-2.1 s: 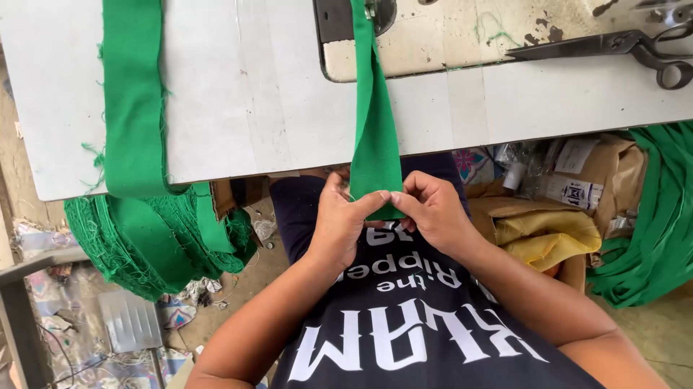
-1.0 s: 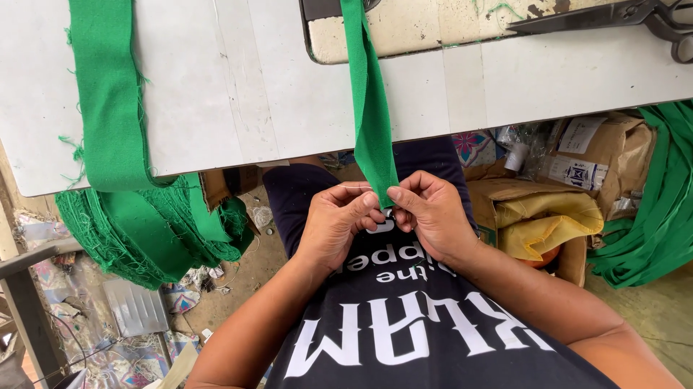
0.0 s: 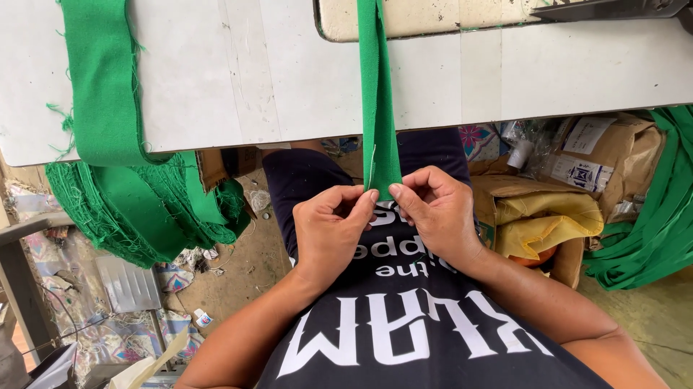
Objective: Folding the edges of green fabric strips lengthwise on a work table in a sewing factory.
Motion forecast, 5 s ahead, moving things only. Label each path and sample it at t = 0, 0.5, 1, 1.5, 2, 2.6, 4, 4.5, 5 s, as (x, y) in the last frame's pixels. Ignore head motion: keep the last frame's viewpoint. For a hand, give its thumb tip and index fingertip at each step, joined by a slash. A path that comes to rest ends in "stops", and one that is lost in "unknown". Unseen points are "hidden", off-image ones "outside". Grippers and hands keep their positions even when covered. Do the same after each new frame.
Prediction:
narrow folded green fabric strip: (377, 92) (372, 91) (369, 96) (367, 95) (362, 103) (376, 88) (383, 65) (383, 60) (389, 65)
left hand: (372, 194)/(368, 192) (370, 198)/(371, 191) (368, 203)/(360, 200) (363, 208)/(360, 196) (374, 210)/(357, 193) (365, 210)/(367, 210) (392, 103)/(384, 119) (359, 20)/(364, 17) (388, 24)/(387, 5)
right hand: (394, 187)/(400, 190) (385, 195)/(392, 196) (379, 193)/(386, 202) (374, 193)/(379, 202) (389, 202)/(358, 200) (381, 181)/(376, 185) (401, 175)/(397, 178) stops

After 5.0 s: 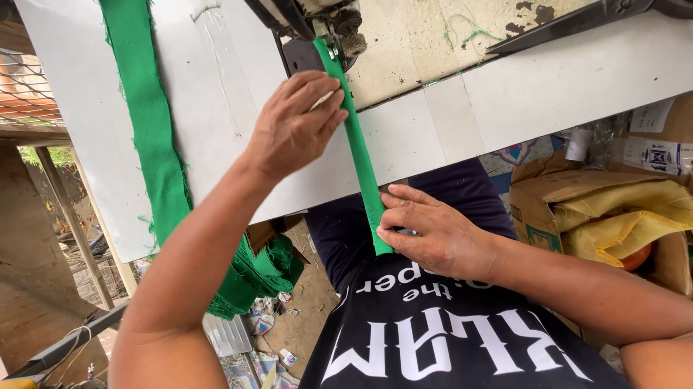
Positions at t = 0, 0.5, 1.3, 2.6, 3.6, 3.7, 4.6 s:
narrow folded green fabric strip: (356, 140) (354, 138) (357, 140) (349, 139) (347, 139) (345, 130) (338, 110)
left hand: (348, 109)/(344, 95) (336, 113)/(348, 116) (352, 111)/(339, 133) (349, 133)/(338, 106) (351, 150)/(341, 128) (349, 140)/(339, 117) (328, 100)/(341, 108)
right hand: (394, 228)/(380, 233) (388, 236)/(388, 234) (397, 223)/(390, 233) (373, 244)/(365, 238) (375, 226)/(367, 225) (372, 215)/(362, 214) (364, 171)/(362, 180)

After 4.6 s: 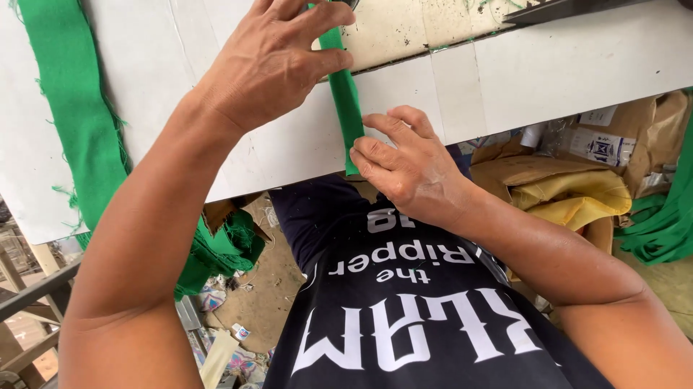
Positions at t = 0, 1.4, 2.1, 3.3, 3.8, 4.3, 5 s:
narrow folded green fabric strip: (337, 65) (325, 71) (323, 50) (286, 32) (281, 31) (281, 4) (265, 1)
left hand: (320, 51)/(338, 63) (352, 101)/(335, 72) (330, 56)/(327, 25) (330, 65)/(324, 64) (327, 66)/(315, 64) (333, 75)/(330, 45) (323, 73)/(329, 46)
right hand: (364, 143)/(360, 154) (354, 143)/(350, 140) (343, 85)/(339, 95) (348, 64)/(339, 72) (330, 45)/(342, 53) (342, 81)/(338, 45) (339, 92)/(343, 52)

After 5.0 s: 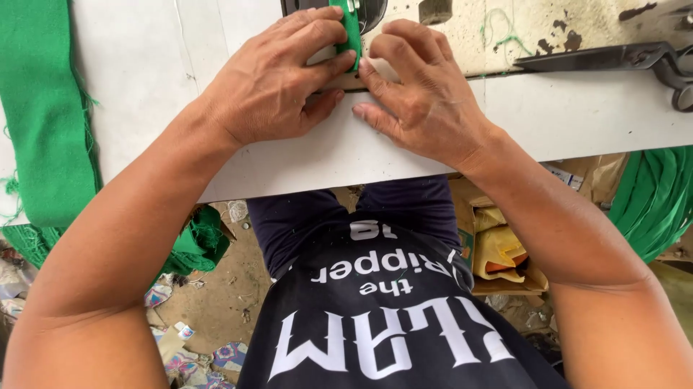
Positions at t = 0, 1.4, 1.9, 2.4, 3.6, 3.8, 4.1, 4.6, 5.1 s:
narrow folded green fabric strip: (346, 22) outside stops
wide green fabric strip: (43, 92) (0, 79) outside outside (375, 175) (373, 208) (320, 186) (354, 245) (406, 303)
left hand: (340, 84)/(352, 58) (57, 27)/(40, 40) (35, 70)/(30, 82) outside (365, 170)/(370, 128) (353, 247)/(364, 231) (283, 176)/(281, 169) (370, 234)/(399, 224) (413, 308)/(408, 238)
right hand: (351, 105)/(365, 67) (364, 64)/(388, 41) (382, 59)/(396, 34) (381, 63)/(394, 36) (406, 159)/(400, 138) (373, 188)/(364, 170) (374, 210)/(372, 193) (385, 248)/(400, 243) (403, 270)/(405, 254)

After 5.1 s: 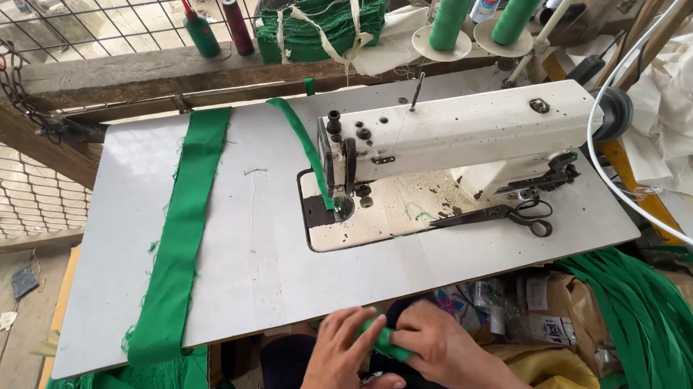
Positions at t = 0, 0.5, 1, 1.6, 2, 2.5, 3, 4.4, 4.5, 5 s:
wide green fabric strip: (381, 338) (354, 331) (373, 374) (398, 338) (390, 332) (387, 325) (366, 312) (380, 306) (378, 303) (360, 294)
left hand: (401, 378)/(384, 316) (353, 328)/(366, 327) (383, 368)/(364, 352) (378, 338)/(383, 337) (384, 314)/(385, 313) (378, 321)/(378, 304) (367, 294)/(369, 284) (364, 296)/(357, 307) (366, 293)/(354, 307) (359, 288)/(359, 292)
right hand: (388, 348)/(388, 337) (385, 347)/(377, 291) outside/(383, 300) (410, 347)/(403, 330) (395, 312)/(411, 308) (378, 323)/(393, 315) (381, 327)/(391, 296) (401, 292)/(405, 287) (397, 288)/(402, 287) (377, 290)/(387, 294)

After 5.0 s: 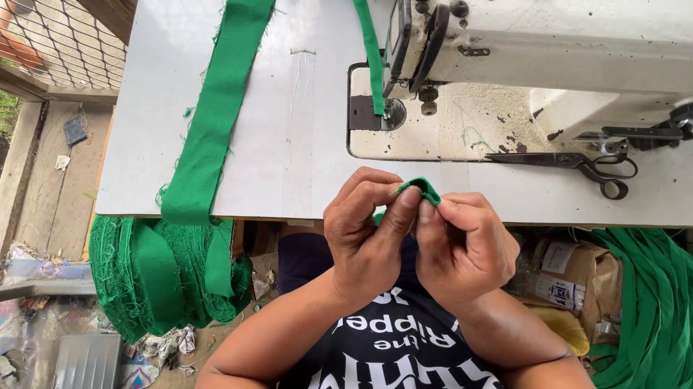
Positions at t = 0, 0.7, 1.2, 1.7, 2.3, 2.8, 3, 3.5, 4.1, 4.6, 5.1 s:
wide green fabric strip: (412, 200) (411, 192) (404, 184) (394, 194) (386, 258) (369, 225) (365, 228) (367, 233) (367, 227) (372, 228) (367, 224)
left hand: (415, 192)/(413, 197) (405, 194)/(418, 187) (398, 193)/(402, 190) (369, 222)/(393, 195) (401, 227)/(400, 222) (364, 185)/(365, 183) (357, 191)/(354, 190) (362, 190)/(363, 189) (347, 182)/(348, 177) (369, 203)/(373, 194) (346, 181)/(350, 188)
right hand: (431, 201)/(440, 208) (428, 189)/(432, 197) (416, 181)/(418, 191) (404, 198)/(408, 196) (401, 228)/(399, 221) (376, 209)/(379, 208) (364, 231)/(360, 236) (381, 234)/(375, 221) (379, 221)/(376, 220) (365, 226)/(377, 217) (373, 222)/(377, 203)

